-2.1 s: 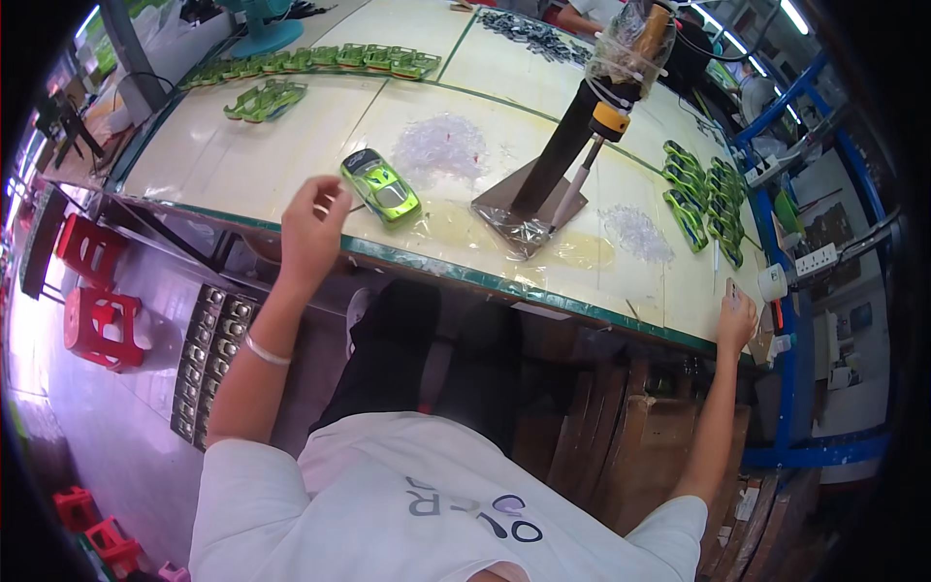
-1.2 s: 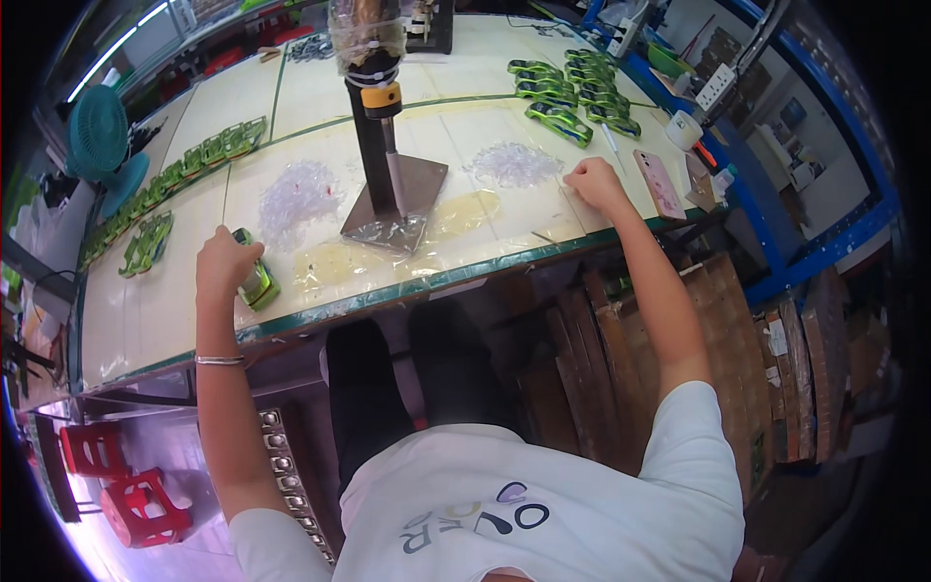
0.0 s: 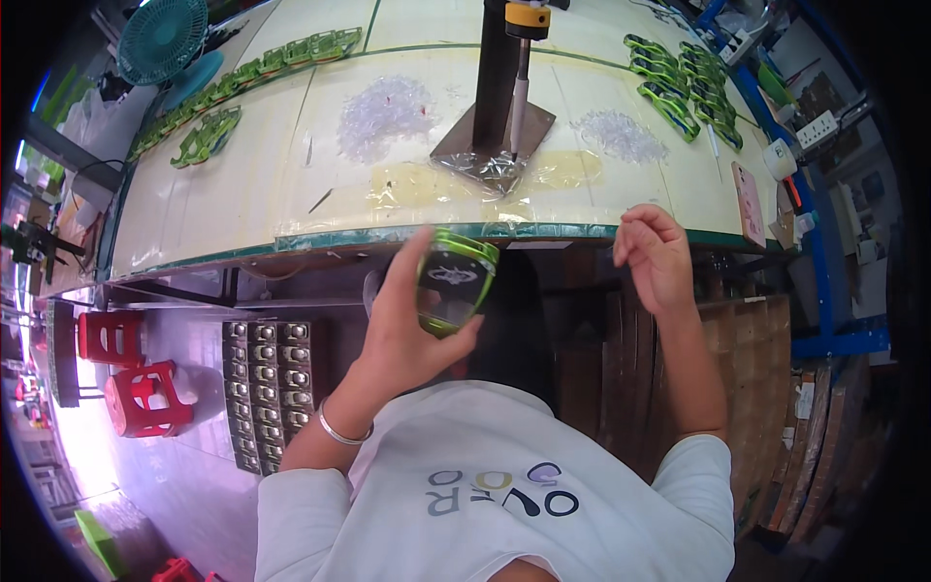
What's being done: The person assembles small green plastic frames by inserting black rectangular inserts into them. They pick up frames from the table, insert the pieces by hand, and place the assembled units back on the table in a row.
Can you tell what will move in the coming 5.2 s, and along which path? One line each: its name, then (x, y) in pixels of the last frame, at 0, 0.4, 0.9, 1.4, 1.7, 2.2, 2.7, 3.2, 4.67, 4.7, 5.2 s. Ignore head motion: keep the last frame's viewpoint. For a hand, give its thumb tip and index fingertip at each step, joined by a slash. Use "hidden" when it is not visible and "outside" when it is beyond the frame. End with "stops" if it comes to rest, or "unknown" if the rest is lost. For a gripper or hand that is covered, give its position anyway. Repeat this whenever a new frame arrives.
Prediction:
green toy car shell: (454, 281) (523, 310) (546, 313) (547, 316) (552, 317) (557, 276) (578, 295) (558, 338) (561, 205) (561, 205) (558, 212)
left hand: (472, 321)/(426, 229) (517, 343)/(520, 261) (532, 343)/(547, 270) (528, 346)/(550, 277) (531, 348)/(553, 280) (546, 316)/(526, 230) (544, 380)/(541, 284) (502, 319)/(531, 304) (537, 205)/(513, 163) (542, 206)/(511, 162) (549, 233)/(512, 169)
right hand: (636, 228)/(624, 217) (603, 292)/(590, 277) (593, 307)/(585, 299) (583, 319)/(584, 303) (581, 314)/(567, 290) (547, 345)/(585, 253) (534, 350)/(568, 284) (538, 399)/(539, 344) (594, 173)/(529, 167) (596, 173)/(530, 168) (599, 182)/(538, 176)

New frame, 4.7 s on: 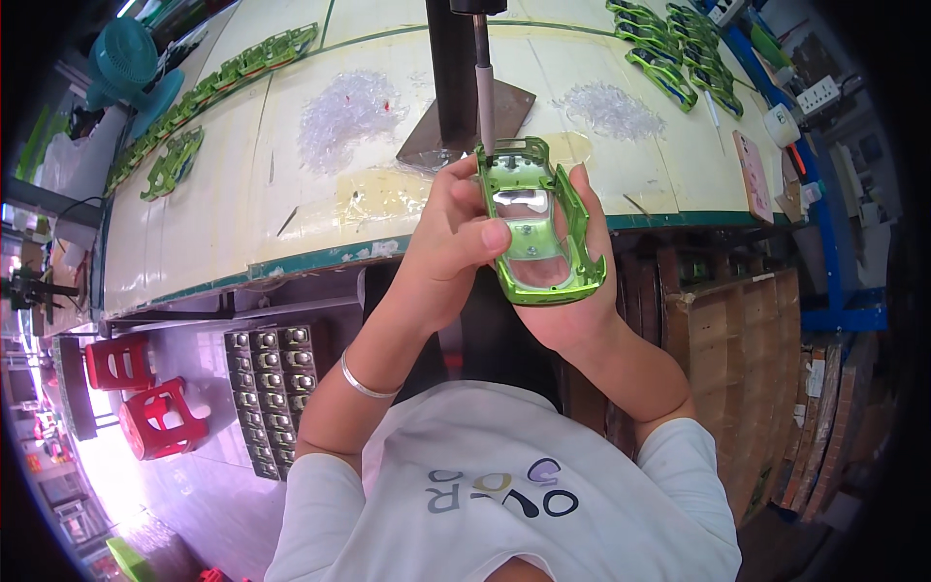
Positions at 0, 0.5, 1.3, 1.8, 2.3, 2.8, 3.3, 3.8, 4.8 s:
green toy car shell: (537, 221) (537, 224) (546, 198) (548, 193) (567, 246) (655, 95) (623, 33) (637, 9) (637, 9)
green toy car shell: (662, 79) (662, 79) (662, 79) (662, 79) (662, 79) (662, 79) (628, 19) outside outside
left hand: (513, 222)/(483, 158) (526, 249)/(485, 164) (540, 328)/(451, 170) (549, 348)/(456, 171) (484, 323)/(459, 239) (296, 198)/(293, 191) (293, 214)/(295, 218) (299, 199)/(300, 204) (257, 140)/(238, 135)
right hand: (581, 167)/(501, 168) (586, 173)/(514, 172) (567, 144)/(491, 171) (574, 145)/(492, 170) (591, 192)/(538, 217) (661, 115)/(656, 85) (633, 47)/(626, 26) (657, 71)/(643, 54) (708, 189)/(706, 178)

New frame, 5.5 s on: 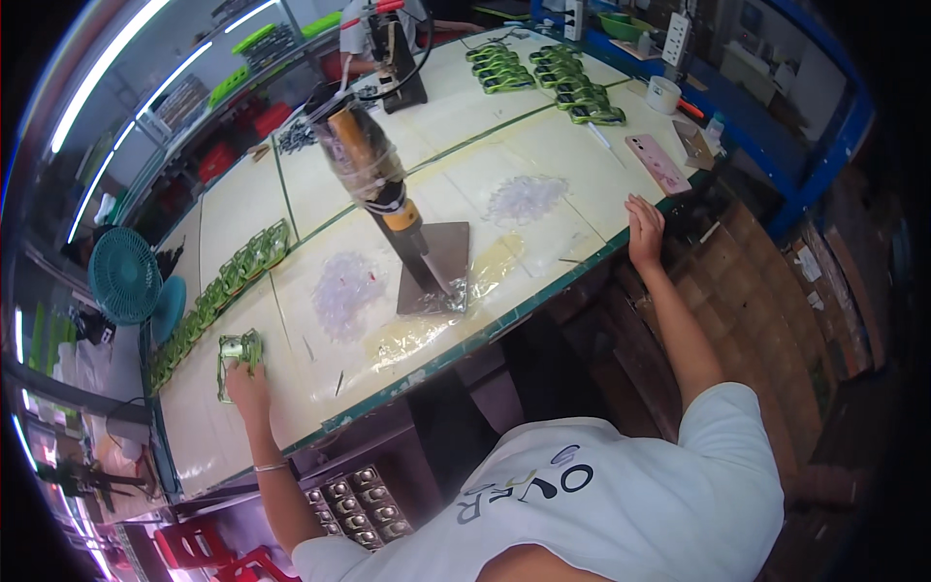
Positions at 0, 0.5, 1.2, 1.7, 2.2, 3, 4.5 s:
green toy car shell: (231, 364) (469, 398) (539, 381) (542, 382) (516, 367) (509, 361) (491, 413)
left hand: (256, 367)/(246, 364) (491, 427)/(487, 415) (364, 321)/(364, 319) (352, 334)/(355, 329) (410, 388)/(410, 366) (488, 391)/(489, 360) (441, 397)/(465, 394)
right hand: (633, 213)/(629, 204) (496, 416)/(472, 373) (544, 369)/(528, 354) (536, 369)/(521, 358) (520, 410)/(506, 337) (517, 401)/(503, 333) (537, 263)/(537, 266)

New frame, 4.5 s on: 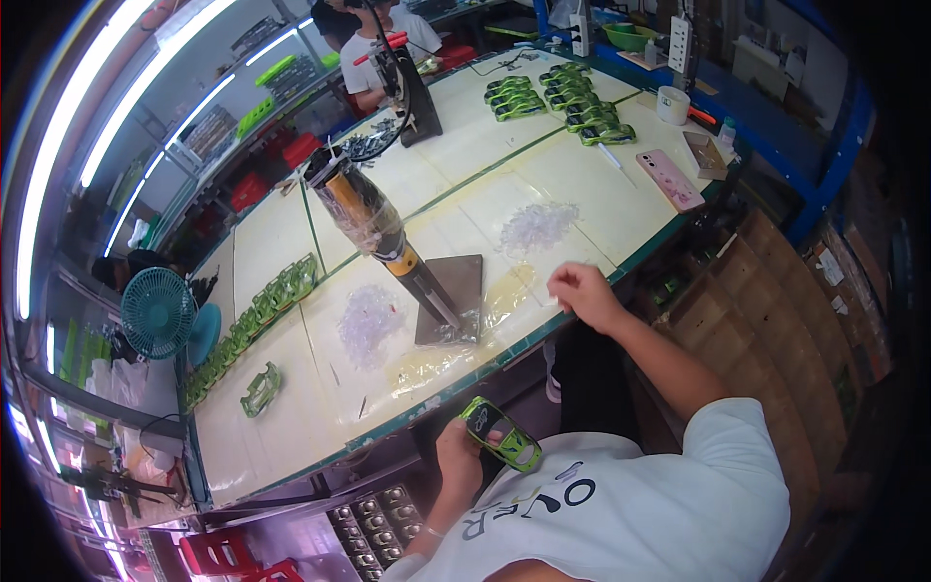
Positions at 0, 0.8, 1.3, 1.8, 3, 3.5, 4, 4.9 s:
green toy car shell: (502, 435) (505, 416) (502, 415) (500, 422) (506, 382) (486, 355) stops
left hand: (458, 419)/(481, 417) (484, 402)/(499, 403) (482, 402)/(493, 405) (472, 399)/(494, 401) (507, 418)/(492, 350) (481, 378)/(470, 326) (479, 373)/(469, 325) (493, 380)/(461, 337)
right hand: (550, 290)/(550, 292) (528, 379)/(524, 380) (523, 390)/(521, 387) (514, 392)/(504, 376) (526, 351)/(494, 347) (509, 317)/(470, 326) (508, 315)/(468, 330) (499, 323)/(467, 341)

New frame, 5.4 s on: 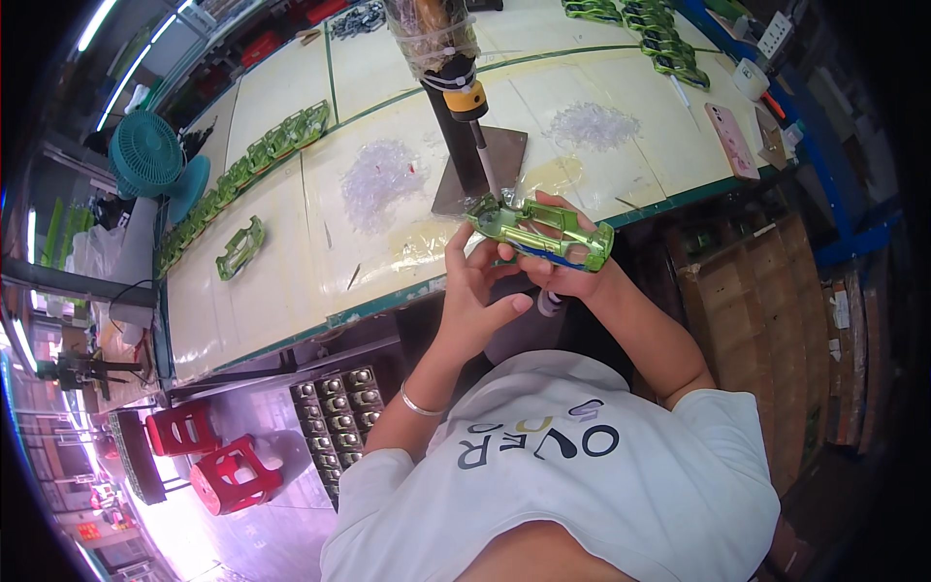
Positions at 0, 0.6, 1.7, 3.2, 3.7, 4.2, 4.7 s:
green toy car shell: (541, 233) (545, 229) (646, 149) (611, 53) stops
green toy car shell: (240, 247) (240, 247) (240, 247) (520, 296) (544, 308) (563, 297) (540, 295)
left hand: (531, 297)/(477, 219) (540, 304)/(481, 216) (416, 279)/(408, 262) (450, 271)/(447, 271) (392, 226)/(392, 224) (384, 227)/(385, 220) (491, 304)/(497, 279)
right hand: (542, 190)/(496, 215) (548, 187)/(496, 212) (659, 127)/(633, 120) (504, 341)/(511, 254) (528, 342)/(540, 265) (548, 331)/(570, 252) (539, 339)/(552, 252)

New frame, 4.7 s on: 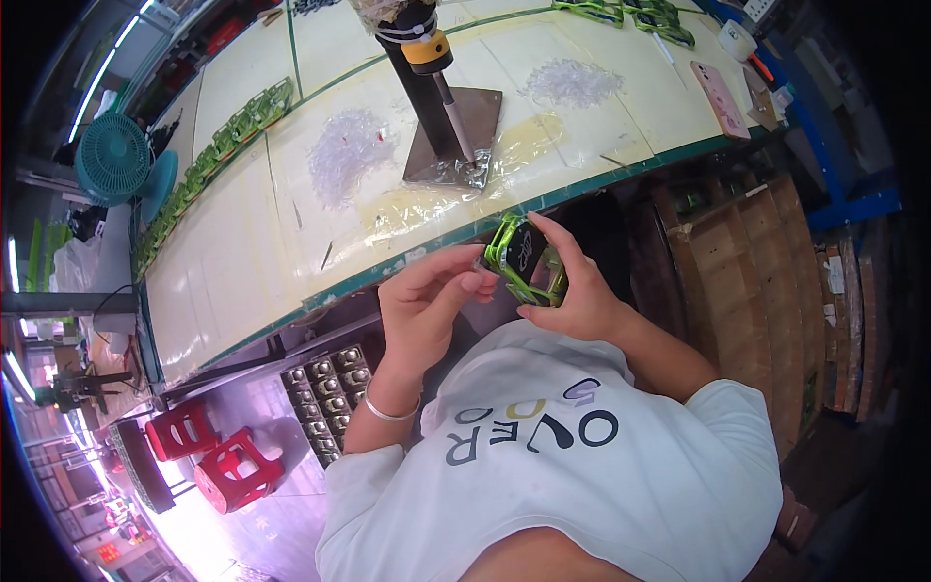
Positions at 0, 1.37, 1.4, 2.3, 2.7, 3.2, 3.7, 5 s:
green toy car shell: (525, 260) (492, 277) (491, 280) (490, 306) (514, 295) (507, 296) (504, 298) (521, 253)
left hand: (472, 275)/(476, 247) (456, 269)/(470, 253) (452, 271)/(471, 256) (448, 280)/(469, 277) (494, 268)/(504, 274) (495, 270)/(502, 274) (484, 267)/(500, 270) (494, 282)/(490, 205)
right hand: (526, 308)/(535, 214) (511, 313)/(510, 241) (509, 316)/(507, 246) (549, 128)/(544, 134) (540, 249)/(528, 257) (532, 260)/(523, 252) (528, 255)/(514, 225) (539, 215)/(506, 195)

